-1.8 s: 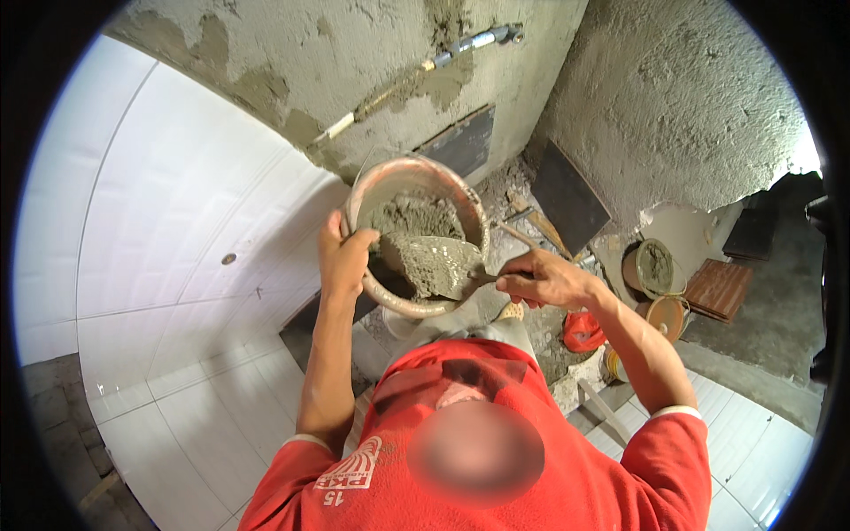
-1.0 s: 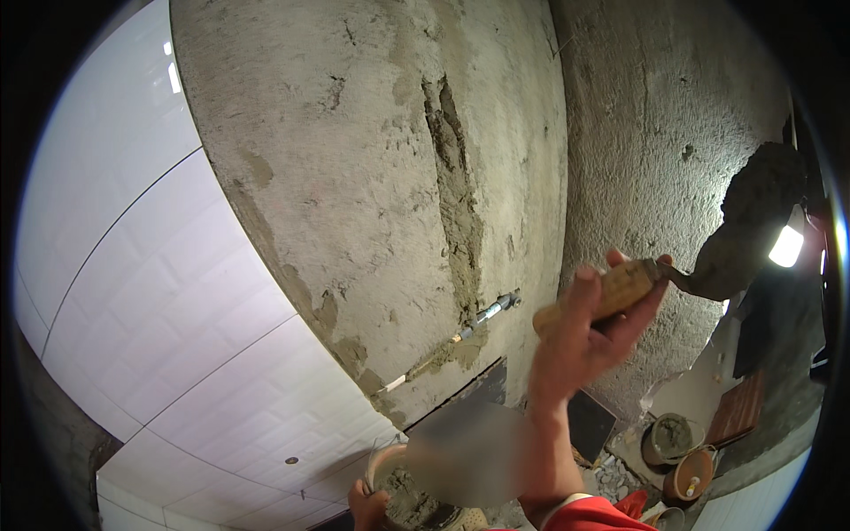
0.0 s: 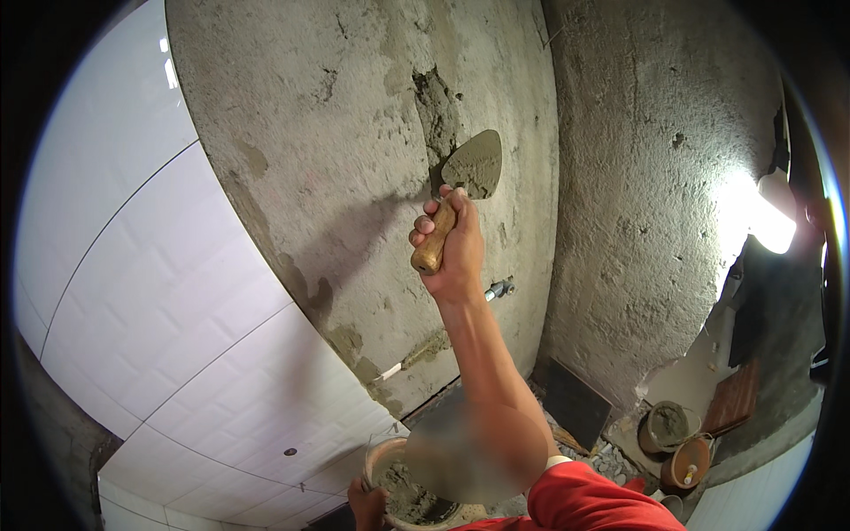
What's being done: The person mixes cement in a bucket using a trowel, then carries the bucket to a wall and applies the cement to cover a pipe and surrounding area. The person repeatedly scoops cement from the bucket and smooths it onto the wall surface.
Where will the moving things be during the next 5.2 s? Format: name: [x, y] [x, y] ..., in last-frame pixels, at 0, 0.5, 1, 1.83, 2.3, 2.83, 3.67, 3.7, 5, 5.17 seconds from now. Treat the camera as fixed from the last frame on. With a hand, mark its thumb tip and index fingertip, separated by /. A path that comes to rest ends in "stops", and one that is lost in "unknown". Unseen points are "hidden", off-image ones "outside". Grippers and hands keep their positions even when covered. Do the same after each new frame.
orange bucket of cement: [406, 487] [403, 489] [413, 486] [417, 468] [440, 449] [457, 452] [407, 480] [407, 482] [432, 479] [436, 479]
trowel with wooden handle: [460, 186] [432, 161] [512, 157] [474, 312] [473, 455] [487, 487] [514, 261] [489, 252] [492, 233] [500, 222]
left hand: [380, 491]/[373, 484] [377, 492]/[368, 485] [383, 489]/[375, 484] [391, 477]/[384, 469] [406, 445]/[400, 440] [423, 447]/[416, 442] [386, 482]/[378, 476] [386, 484]/[377, 477] [408, 488]/[396, 483] [413, 490]/[402, 487]
right hand: [459, 195]/[443, 191] [432, 169]/[412, 167] [520, 187]/[491, 148] [488, 366]/[485, 349] [510, 467]/[517, 455] [517, 483]/[528, 495] [473, 269]/[515, 240] [453, 270]/[488, 236] [514, 250]/[521, 263] [518, 240]/[525, 254]

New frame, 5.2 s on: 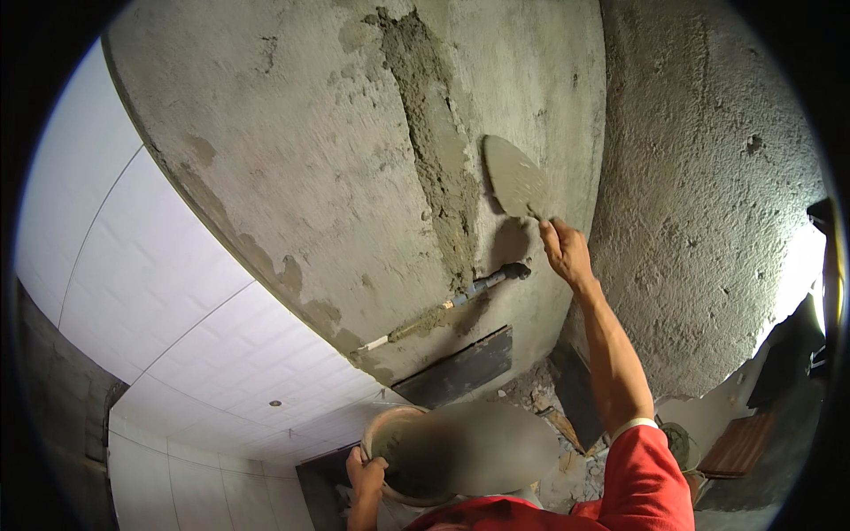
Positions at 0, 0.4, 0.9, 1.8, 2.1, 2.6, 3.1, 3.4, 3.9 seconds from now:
orange bucket of cement: [409, 455] [413, 456] [413, 459] [406, 445] [422, 453] [437, 441] [441, 429] [443, 429] [479, 443]
trowel with wooden handle: [523, 196] [500, 241] [494, 184] [539, 112] [551, 294] [485, 424] [470, 447] [464, 455] [487, 474]
left hand: [384, 461]/[375, 456] [385, 465]/[376, 461] [384, 460]/[375, 460] [384, 457]/[377, 447] [391, 458]/[384, 451] [405, 436]/[402, 428] [416, 415]/[410, 409] [417, 414]/[412, 407] [450, 429]/[442, 425]
right hand: [540, 222]/[548, 239] [526, 255]/[533, 249] [537, 198]/[549, 188] [565, 131]/[568, 155] [560, 322]/[555, 334] [505, 456]/[518, 446] [503, 476]/[505, 471] [492, 483]/[496, 477] [501, 487]/[510, 490]

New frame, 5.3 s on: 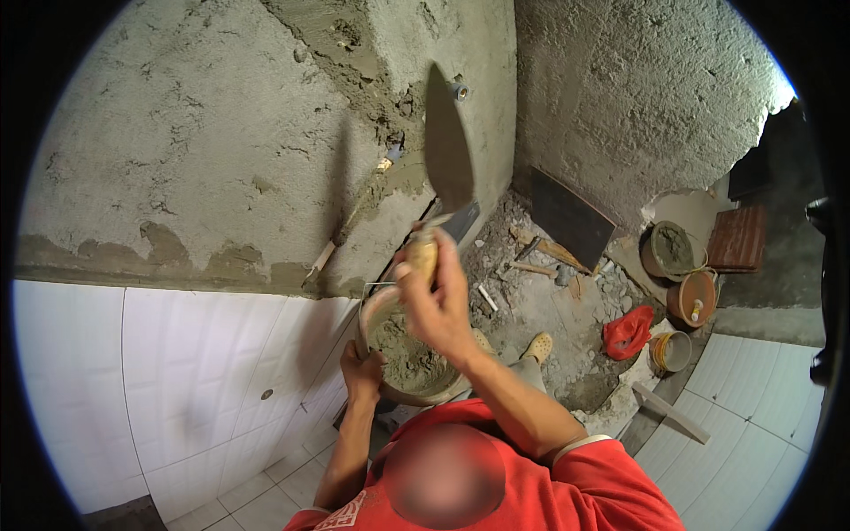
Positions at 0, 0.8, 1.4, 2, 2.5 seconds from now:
trowel with wooden handle: [448, 179] [406, 193] [429, 160] [444, 165] [409, 211]
left hand: [379, 355]/[372, 347] [384, 360]/[377, 348] [381, 362]/[374, 351] [383, 371]/[375, 356] [380, 373]/[372, 356]
right hand: [403, 274]/[418, 236] [411, 238]/[392, 222] [399, 219]/[413, 195] [430, 202]/[423, 208] [420, 261]/[399, 249]

